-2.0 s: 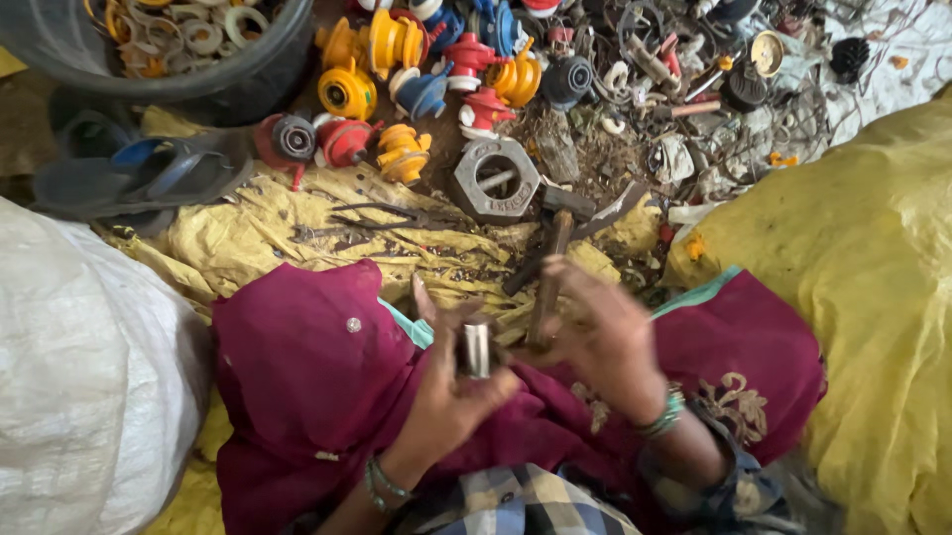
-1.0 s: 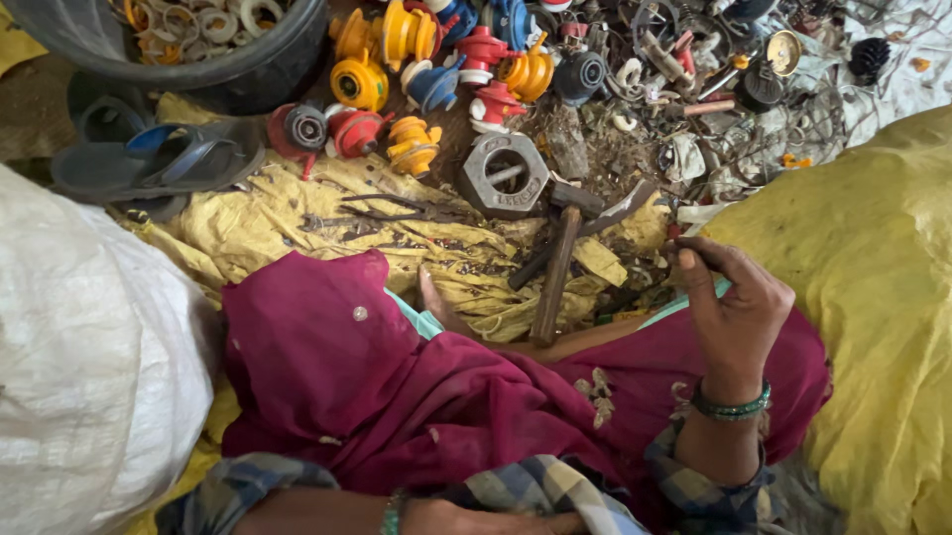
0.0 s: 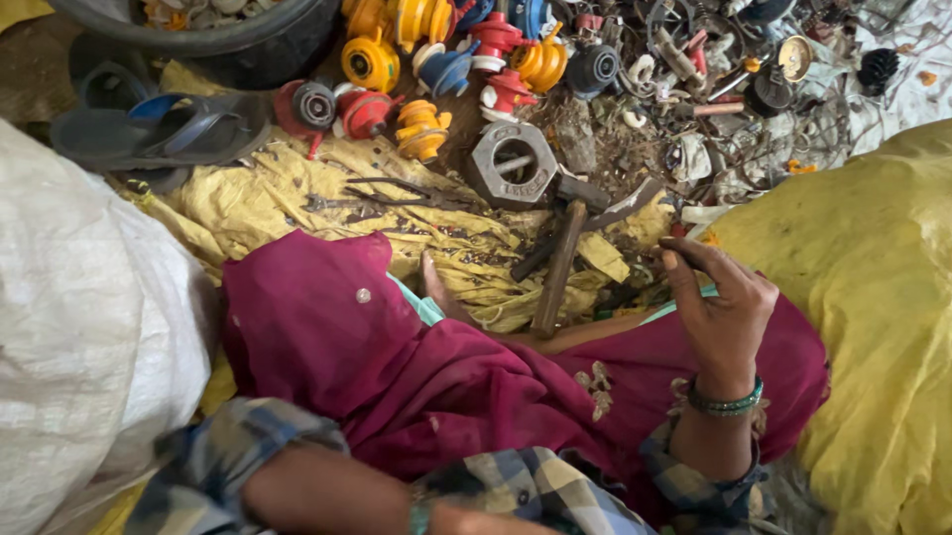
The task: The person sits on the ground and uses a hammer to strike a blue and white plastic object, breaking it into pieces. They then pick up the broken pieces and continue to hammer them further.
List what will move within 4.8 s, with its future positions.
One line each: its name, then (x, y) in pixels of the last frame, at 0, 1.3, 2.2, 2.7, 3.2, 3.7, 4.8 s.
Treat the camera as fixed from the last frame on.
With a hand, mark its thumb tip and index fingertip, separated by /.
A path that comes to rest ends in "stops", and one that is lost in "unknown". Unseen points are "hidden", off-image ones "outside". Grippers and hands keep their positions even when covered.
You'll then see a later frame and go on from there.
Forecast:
blue and white gas regulator: hidden hidden hidden hidden hidden (447, 150) (452, 218)
left hand: outside (420, 85)/(420, 75) (304, 14)/(306, 7) (306, 23)/(309, 18) (326, 38)/(337, 35) (414, 138)/(446, 131) (446, 231)/(450, 198)
right hand: (667, 252)/(675, 239) (598, 203)/(607, 196) outside unknown

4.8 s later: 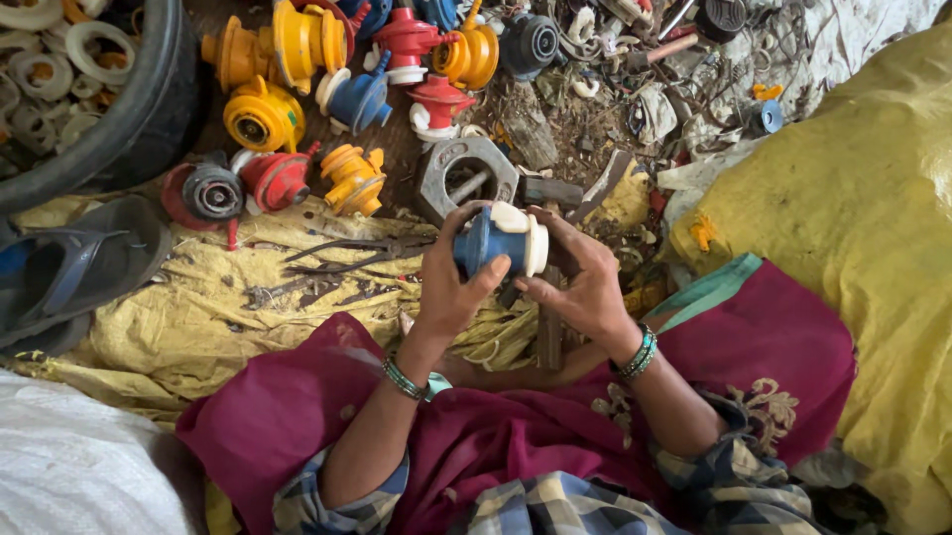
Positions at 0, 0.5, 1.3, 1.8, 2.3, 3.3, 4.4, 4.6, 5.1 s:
wooden-handled hammer: (550, 267) (550, 267) (550, 267) (550, 267) (550, 267) (513, 230) (654, 198) (626, 215) (522, 230)
blue and white gas regulator: (500, 242) (493, 240) (506, 245) (462, 205) (467, 197) (455, 189) stops
left hand: (500, 263)/(486, 214) (485, 239)/(481, 218) (517, 258)/(490, 228) (475, 204)/(437, 192) (485, 223)/(445, 173) (446, 215)/(438, 170) (469, 217)/(446, 176) (474, 215)/(441, 183) (455, 213)/(442, 168)
right hand: (517, 284)/(537, 211) (536, 261)/(532, 211) (518, 267)/(532, 219) (545, 262)/(554, 223) (531, 284)/(541, 271) (508, 280)/(530, 232) (600, 258)/(645, 215) (583, 268)/(624, 228) (516, 283)/(542, 236)

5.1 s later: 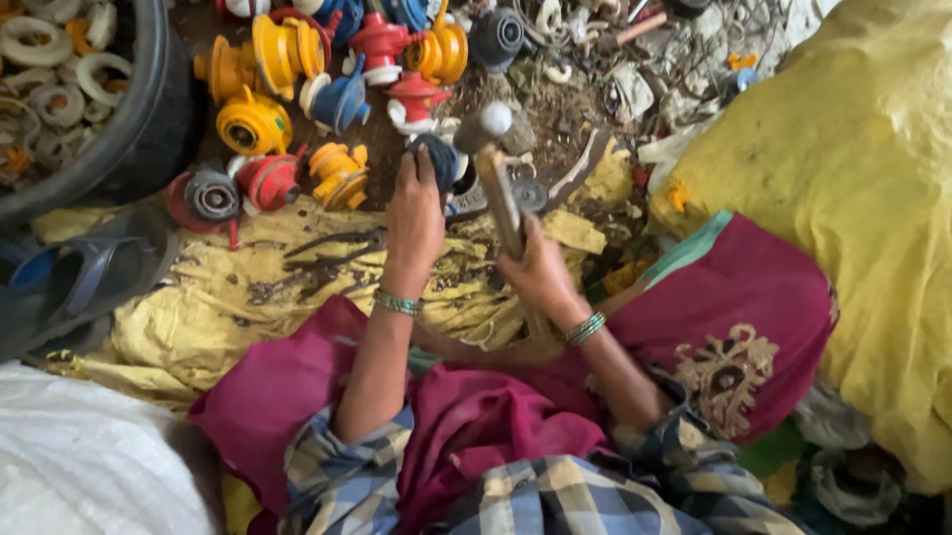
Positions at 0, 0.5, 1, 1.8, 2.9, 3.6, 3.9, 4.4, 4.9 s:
wooden-handled hammer: (500, 196) (694, 151) (598, 155) (500, 216) (592, 164) (533, 214) (730, 155) (511, 214) (535, 214)
blue and white gas regulator: (437, 162) (437, 161) (436, 160) (441, 163) (449, 161) (455, 158) (452, 157) (460, 155) (453, 167)
left hand: (437, 188)/(419, 143) (441, 196)/(421, 148) (441, 183)/(413, 144) (435, 126)/(415, 127) (431, 128)/(418, 156) (436, 124)/(421, 148) (444, 127)/(427, 127) (447, 123)/(432, 123) (429, 128)/(417, 149)
right hand: (501, 251)/(524, 203) (587, 225)/(636, 185) (562, 227)/(592, 184) (498, 264)/(518, 223) (570, 233)/(592, 198) (522, 257)/(542, 231) (640, 222)/(676, 192) (500, 256)/(526, 228) (522, 261)/(540, 239)

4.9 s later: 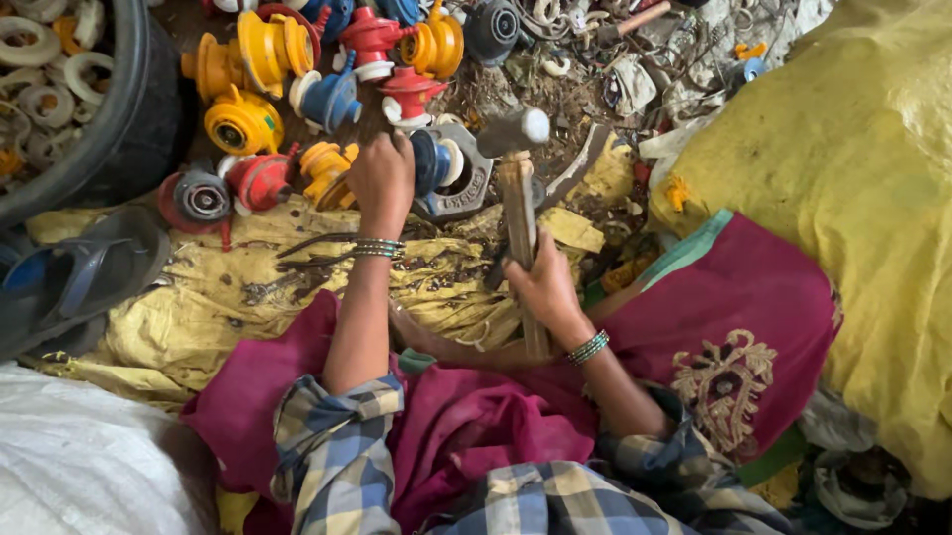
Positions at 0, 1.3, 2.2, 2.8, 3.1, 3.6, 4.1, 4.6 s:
wooden-handled hammer: (519, 213) (559, 205) (544, 204) (853, 252) (515, 211) (538, 214) (515, 223) (516, 224)
blue and white gas regulator: (433, 162) (428, 161) (444, 157) (448, 157) (452, 159) (440, 171) (452, 157) (430, 161)
left hand: (406, 121)/(395, 144) (409, 121)/(400, 150) (431, 129)/(416, 138) (429, 138)/(420, 149) (435, 139)/(423, 147) (415, 200)/(412, 131) (445, 186)/(437, 133) (437, 147)/(401, 158)
right hand: (508, 262)/(527, 238) (547, 252)/(559, 225) (531, 264)/(551, 223) (759, 240)/(826, 224) (512, 255)/(529, 218) (528, 255)/(541, 239) (510, 264)/(520, 244) (509, 261)/(515, 250)

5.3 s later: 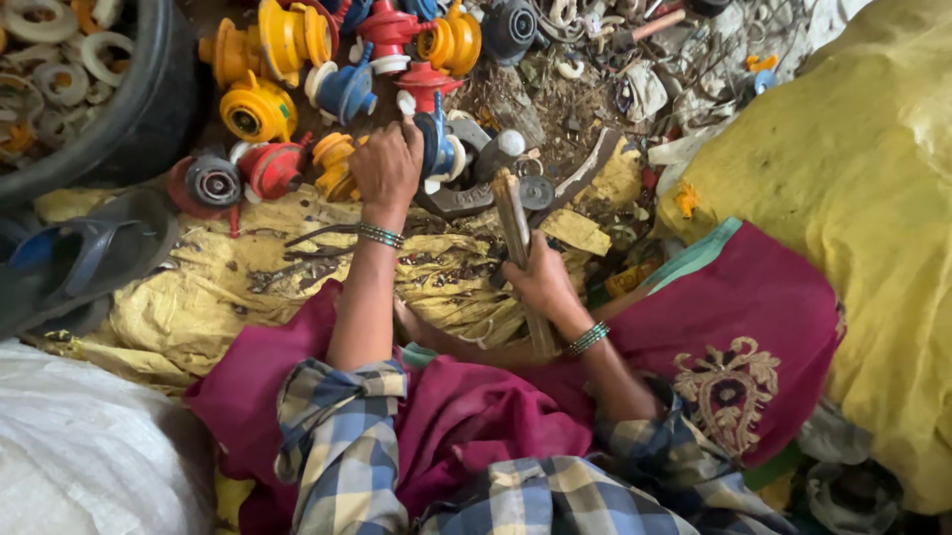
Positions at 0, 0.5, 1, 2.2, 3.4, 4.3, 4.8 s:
wooden-handled hammer: (515, 223) (775, 277) (588, 183) (533, 236) stops
blue and white gas regulator: (436, 149) (443, 145) (478, 126) (463, 125) (539, 216) (531, 228) (527, 217)
left hand: (413, 111)/(403, 134) (418, 111)/(411, 137) (427, 120)/(418, 145) (470, 120)/(451, 94) (552, 250)/(517, 178) (531, 243)/(501, 196) (524, 213)/(500, 198)
right hand: (508, 265)/(525, 246) (782, 221)/(846, 202) (574, 230)/(589, 207) (551, 213)/(564, 193) (578, 196)/(539, 180) (540, 267)/(554, 190) (539, 234)/(547, 186)

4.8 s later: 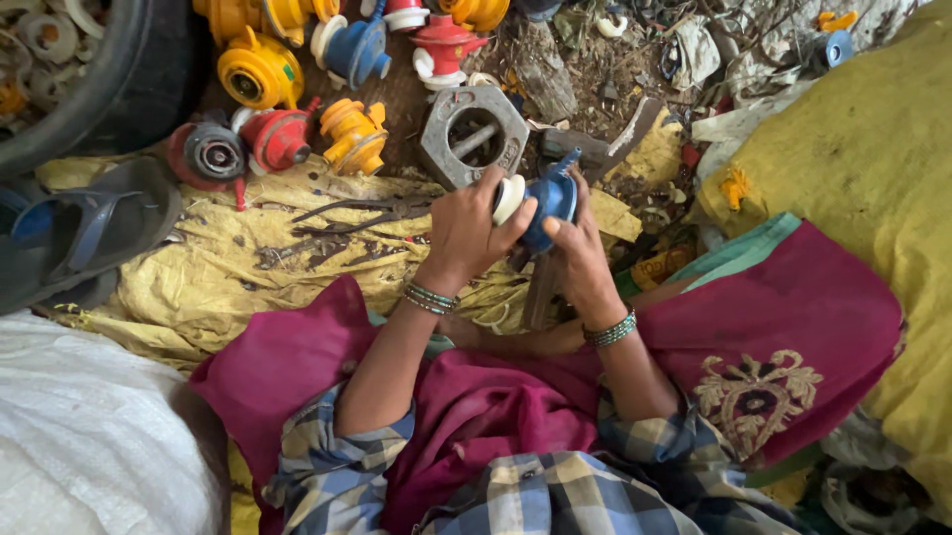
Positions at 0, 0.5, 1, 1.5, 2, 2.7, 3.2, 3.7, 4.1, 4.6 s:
blue and white gas regulator: (537, 205) (531, 199) (503, 145) (276, 74) (214, 77) stops
left hand: (534, 201)/(509, 182) (528, 184)/(503, 187) (489, 140)/(479, 151) (308, 105)/(325, 99) (272, 105)/(261, 89) (152, 123)/(160, 80) (24, 171)/(9, 119) (61, 149)/(51, 116) (58, 153)/(51, 124) (137, 94)/(163, 72)
right hand: (549, 223)/(561, 169) (543, 210)/(553, 167) (561, 186)/(555, 151) (542, 197)/(540, 169) (536, 200)/(533, 174) (525, 207)/(521, 187) (503, 157)/(497, 148) outside outside outside

